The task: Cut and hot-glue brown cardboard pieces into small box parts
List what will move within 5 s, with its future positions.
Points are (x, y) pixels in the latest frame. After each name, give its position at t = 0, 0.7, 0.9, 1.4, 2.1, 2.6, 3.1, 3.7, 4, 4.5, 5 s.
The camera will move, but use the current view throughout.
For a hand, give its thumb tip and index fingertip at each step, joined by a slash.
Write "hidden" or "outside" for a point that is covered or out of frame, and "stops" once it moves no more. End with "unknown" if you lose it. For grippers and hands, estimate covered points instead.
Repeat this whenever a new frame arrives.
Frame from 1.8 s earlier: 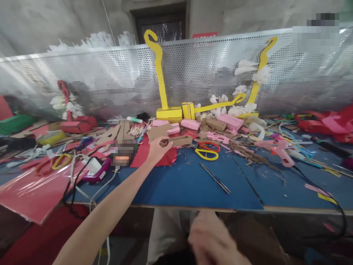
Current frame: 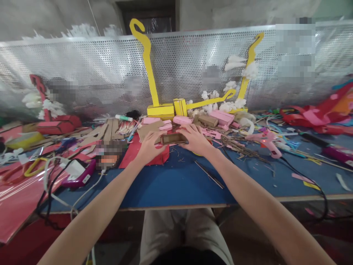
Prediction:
small brown cardboard box: (173, 138) (174, 138) (173, 140) (170, 141) (168, 142) (170, 139) (173, 137) (174, 140) (172, 131) (166, 133) (165, 135)
left hand: (164, 144)/(167, 133) (164, 140)/(159, 141) (164, 140)/(158, 145) (160, 142)/(157, 145) (163, 142)/(162, 146) (162, 136)/(158, 145) (160, 131)/(164, 140) (165, 136)/(167, 139) (165, 137)/(166, 138) (165, 138)/(166, 137) (166, 140)/(167, 137)
right hand: (180, 143)/(177, 132) (178, 141)/(177, 134) (177, 142)/(176, 135) (173, 146)/(174, 138) (172, 139)/(174, 142) (175, 136)/(174, 139) (178, 135)/(174, 134) (176, 134)/(177, 136) (176, 136)/(178, 134) (174, 139)/(178, 135) (174, 140)/(177, 137)

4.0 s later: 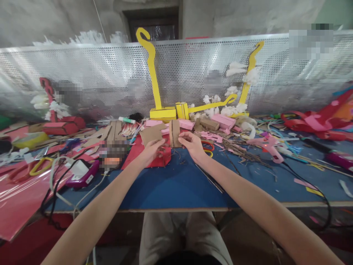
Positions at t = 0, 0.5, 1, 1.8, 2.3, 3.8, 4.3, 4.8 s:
small brown cardboard box: (175, 134) (168, 136) (168, 138) (173, 136) (173, 138) (170, 134) (167, 132) (167, 134)
left hand: (167, 140)/(168, 141) (168, 141)/(168, 140) (169, 143)/(169, 140) (170, 146)/(167, 133) (170, 144)/(168, 134) (163, 137)/(159, 131) (158, 134)/(157, 131) (163, 140)/(156, 129)
right hand: (179, 138)/(180, 137) (177, 141)/(180, 138) (177, 142)/(179, 140) (175, 143)/(176, 134) (174, 145)/(175, 133) (175, 145)/(180, 128) (179, 140)/(181, 133) (178, 141)/(179, 133)

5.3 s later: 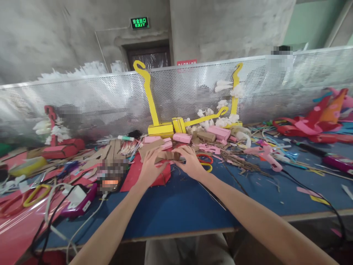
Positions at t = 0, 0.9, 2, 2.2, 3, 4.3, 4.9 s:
small brown cardboard box: (169, 155) (171, 157) (171, 157) (170, 158) (170, 158) (176, 150) (176, 150)
left hand: (166, 161)/(165, 149) (166, 161)/(168, 154) (167, 162)/(167, 153) (167, 162)/(167, 153) (167, 164)/(167, 153) (149, 162)/(146, 157) (149, 162)/(146, 157)
right hand: (174, 160)/(172, 153) (173, 161)/(172, 153) (174, 162)/(172, 153) (174, 162)/(172, 153) (173, 163)/(171, 154) (180, 154)/(176, 144) (179, 155)/(176, 145)

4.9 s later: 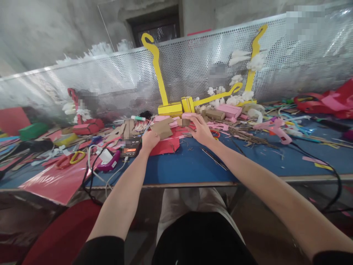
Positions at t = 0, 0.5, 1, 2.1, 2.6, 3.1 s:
small brown cardboard box: (184, 123) (182, 124) (177, 129) (177, 130) (178, 129) (174, 123)
left hand: (160, 137)/(157, 132) (169, 134)/(164, 125) (176, 135)/(174, 126) stops
right hand: (187, 127)/(185, 118) (187, 128)/(184, 119) (183, 132)/(181, 124) (184, 133)/(182, 125) (183, 134)/(182, 125) (189, 123)/(190, 123)

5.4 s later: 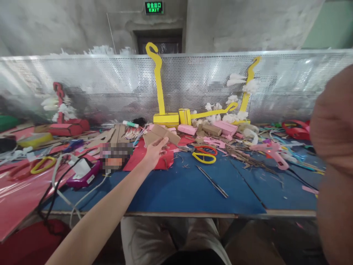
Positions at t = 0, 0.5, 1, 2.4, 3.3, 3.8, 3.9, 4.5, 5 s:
small brown cardboard box: (166, 135) (166, 134) (165, 133) (159, 131) stops
scissors with red and yellow handles: (201, 153) (201, 153) (201, 153) (194, 145) (187, 146) stops
left hand: (168, 137)/(167, 137) (169, 137)/(167, 138) (168, 137)/(167, 135) (166, 135)/(161, 137) (166, 138)/(159, 138) (168, 139)/(160, 140) (168, 139)/(161, 141) (168, 139)/(162, 139) (169, 139)/(164, 137)

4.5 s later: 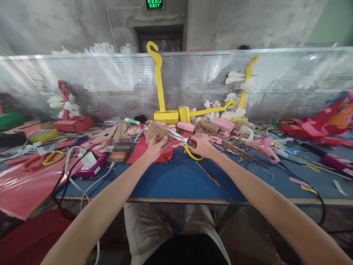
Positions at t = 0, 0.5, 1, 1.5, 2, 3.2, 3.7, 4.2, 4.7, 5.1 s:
left hand: (168, 137)/(162, 137) (168, 136)/(164, 134) (166, 134)/(163, 132) (164, 132)/(159, 130) (166, 134)/(162, 130) (167, 135)/(165, 129) stops
right hand: (185, 150)/(193, 146) (182, 152)/(189, 141) (181, 151)/(188, 140) (181, 149)/(189, 140) (182, 148)/(189, 138) (182, 147)/(189, 138) (182, 147)/(189, 136) (181, 147)/(188, 139) (182, 147)/(188, 137) (182, 150)/(187, 140)

